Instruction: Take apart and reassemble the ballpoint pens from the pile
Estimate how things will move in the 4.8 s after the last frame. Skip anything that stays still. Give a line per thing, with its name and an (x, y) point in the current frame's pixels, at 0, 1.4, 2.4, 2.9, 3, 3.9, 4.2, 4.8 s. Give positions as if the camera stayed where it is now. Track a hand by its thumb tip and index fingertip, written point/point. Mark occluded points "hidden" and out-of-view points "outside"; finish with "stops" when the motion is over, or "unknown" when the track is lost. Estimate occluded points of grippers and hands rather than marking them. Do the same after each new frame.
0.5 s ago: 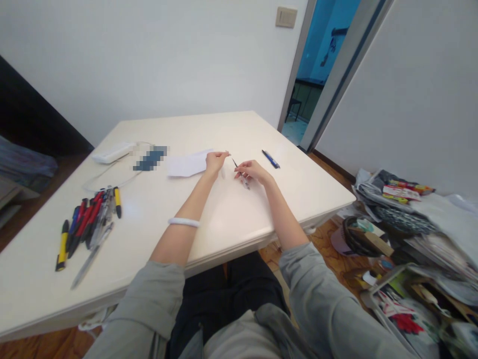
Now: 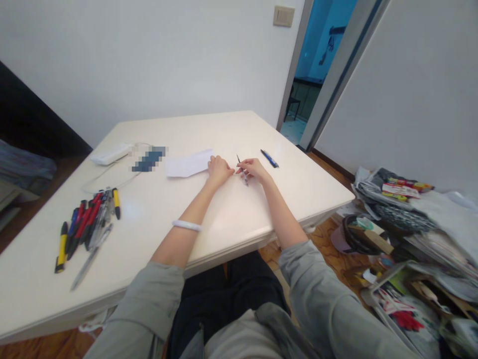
clear pen upper barrel: (245, 178) (242, 178) (244, 181) (248, 178) (249, 178) (238, 169) (235, 167) (230, 166)
thin dark ink refill: (239, 161) (235, 160) (227, 155) (232, 164) (233, 163) hidden hidden hidden
left hand: (231, 169)/(229, 171) (222, 170)/(219, 167) (229, 150)/(228, 156) (235, 160)/(229, 164) (236, 161)/(229, 164) (233, 168)/(235, 166) (237, 169)/(241, 167) (235, 170)/(240, 168)
right hand: (238, 165)/(238, 167) (234, 165)/(233, 168) (234, 171)/(235, 172) (240, 166)/(240, 169) (239, 166)/(240, 168) (245, 168)/(243, 166) (245, 170)/(241, 167) (249, 169)/(245, 166)

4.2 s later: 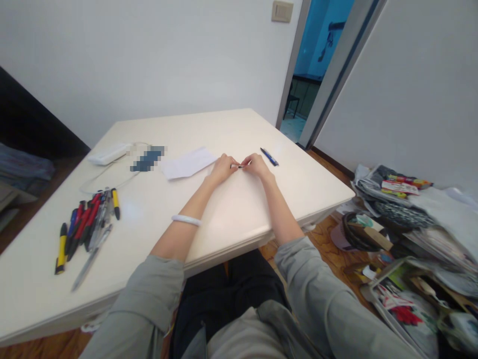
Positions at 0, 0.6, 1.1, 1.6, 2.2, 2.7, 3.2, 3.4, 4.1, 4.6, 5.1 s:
clear pen upper barrel: (235, 166) (230, 165) (231, 165) (215, 161) (205, 170) (211, 168) (213, 168) (213, 168) (214, 165) (224, 168) (218, 170)
small white pen click cam: hidden (246, 165) (246, 165) (243, 165) (244, 163) (244, 161) (243, 166) (243, 167) (241, 161) (230, 164) (243, 162)
left hand: (237, 168)/(241, 166) (234, 169)/(239, 166) (234, 169)/(240, 168) (222, 164)/(224, 162) (213, 179)/(211, 172) (220, 175)/(216, 170) (219, 172)/(216, 169) (219, 172)/(215, 170) (225, 165)/(220, 168) (231, 159)/(229, 164) (221, 160)/(220, 164)
right hand: (244, 169)/(241, 166) (248, 168)/(244, 165) (247, 166)/(244, 164) (242, 168)/(241, 167) (245, 164)/(245, 164) (245, 162)/(246, 164) (244, 166)/(246, 167) (245, 170)/(246, 170) (241, 162)/(242, 165) (228, 164)/(232, 166) (244, 162)/(245, 163)

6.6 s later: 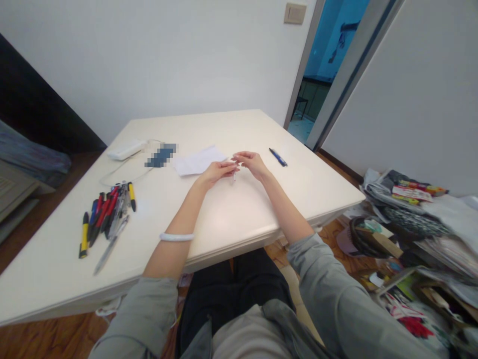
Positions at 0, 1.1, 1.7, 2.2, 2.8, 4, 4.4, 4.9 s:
clear pen upper barrel: (235, 173) (234, 170) (232, 171) (233, 172) (233, 172) (232, 170) (227, 170) (224, 172)
small black pen push button: (247, 164) (247, 164) (247, 165) (246, 165) (245, 165) (231, 158) hidden hidden
small white pen click cam: (234, 157) (249, 155) hidden hidden hidden hidden hidden hidden
left hand: (240, 167)/(238, 167) (237, 162)/(235, 162) (236, 161)/(234, 163) (238, 163)/(235, 164) (238, 164)/(236, 164) (237, 162)/(236, 163) (232, 159)/(230, 160) (231, 161)/(228, 164)
right hand: (231, 155)/(234, 157) (250, 154)/(249, 156) (246, 163)/(248, 164) (246, 164)/(245, 164) (246, 165)/(243, 166) (230, 155)/(228, 159) (236, 158)/(236, 160) (237, 165)/(238, 164)

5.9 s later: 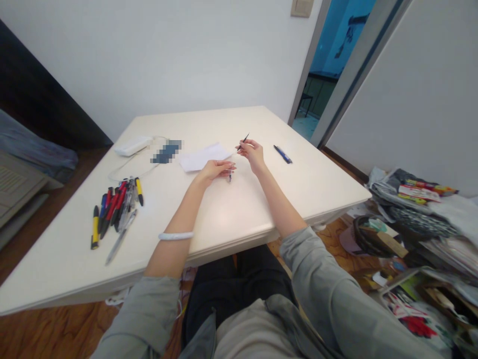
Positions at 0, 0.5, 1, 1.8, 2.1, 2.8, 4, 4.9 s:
thin dark ink refill: (243, 142) (234, 149) (232, 153) (232, 154) (231, 155) (229, 155) (230, 156) (233, 158)
right hand: (237, 141)/(240, 143) (229, 149)/(233, 150) (226, 148)/(229, 156) (226, 150)/(230, 157) (226, 152)/(231, 158) (225, 150)/(229, 159) (234, 154)/(234, 156) (235, 143)/(235, 144)

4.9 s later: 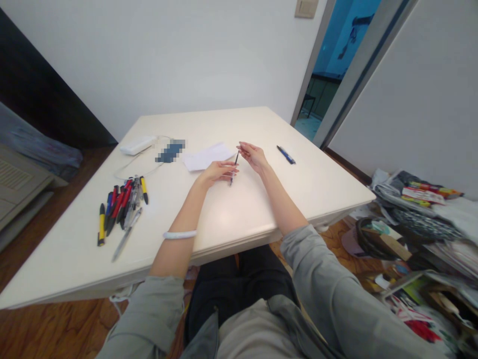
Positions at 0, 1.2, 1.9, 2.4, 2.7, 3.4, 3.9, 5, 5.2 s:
clear pen upper barrel: (232, 177) (231, 176) (218, 171) (216, 172) (221, 175) (227, 177) (226, 177) (223, 174) (222, 174)
thin dark ink refill: (237, 158) (234, 158) (219, 150) (216, 151) (223, 155) (232, 159) (231, 159) hidden hidden
clear pen lower barrel: hidden hidden (230, 158) (226, 160) (234, 152) (239, 143) (235, 147) (229, 154) (230, 153)
left hand: (240, 168)/(237, 166) (238, 167)/(236, 165) (224, 162)/(221, 159) (221, 164)/(219, 161) (227, 166)/(225, 163) (235, 169)/(233, 167) (235, 168)/(232, 167) (234, 162)/(233, 168) (234, 161)/(232, 168)
right hand: (239, 143)/(238, 144) (232, 149)/(233, 147) (228, 162)/(230, 166) (226, 166)/(227, 165) (230, 152)/(232, 155) (235, 138)/(236, 145) (230, 143)/(233, 149) (222, 153)/(230, 159) (220, 154)/(231, 159)

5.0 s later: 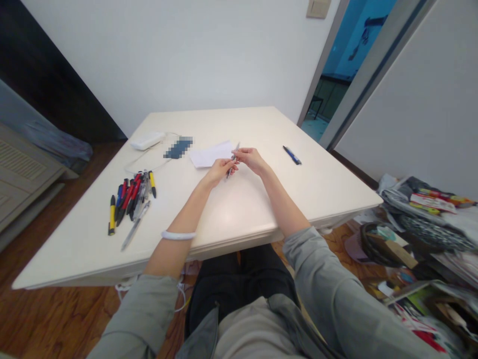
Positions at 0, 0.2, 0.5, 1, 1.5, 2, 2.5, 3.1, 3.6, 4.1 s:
right hand: (229, 150)/(237, 157) (227, 151)/(237, 157) (226, 154)/(239, 157) (234, 143)/(236, 150) (233, 146)/(245, 154) (233, 147)/(242, 154) (233, 145)/(239, 152) stops

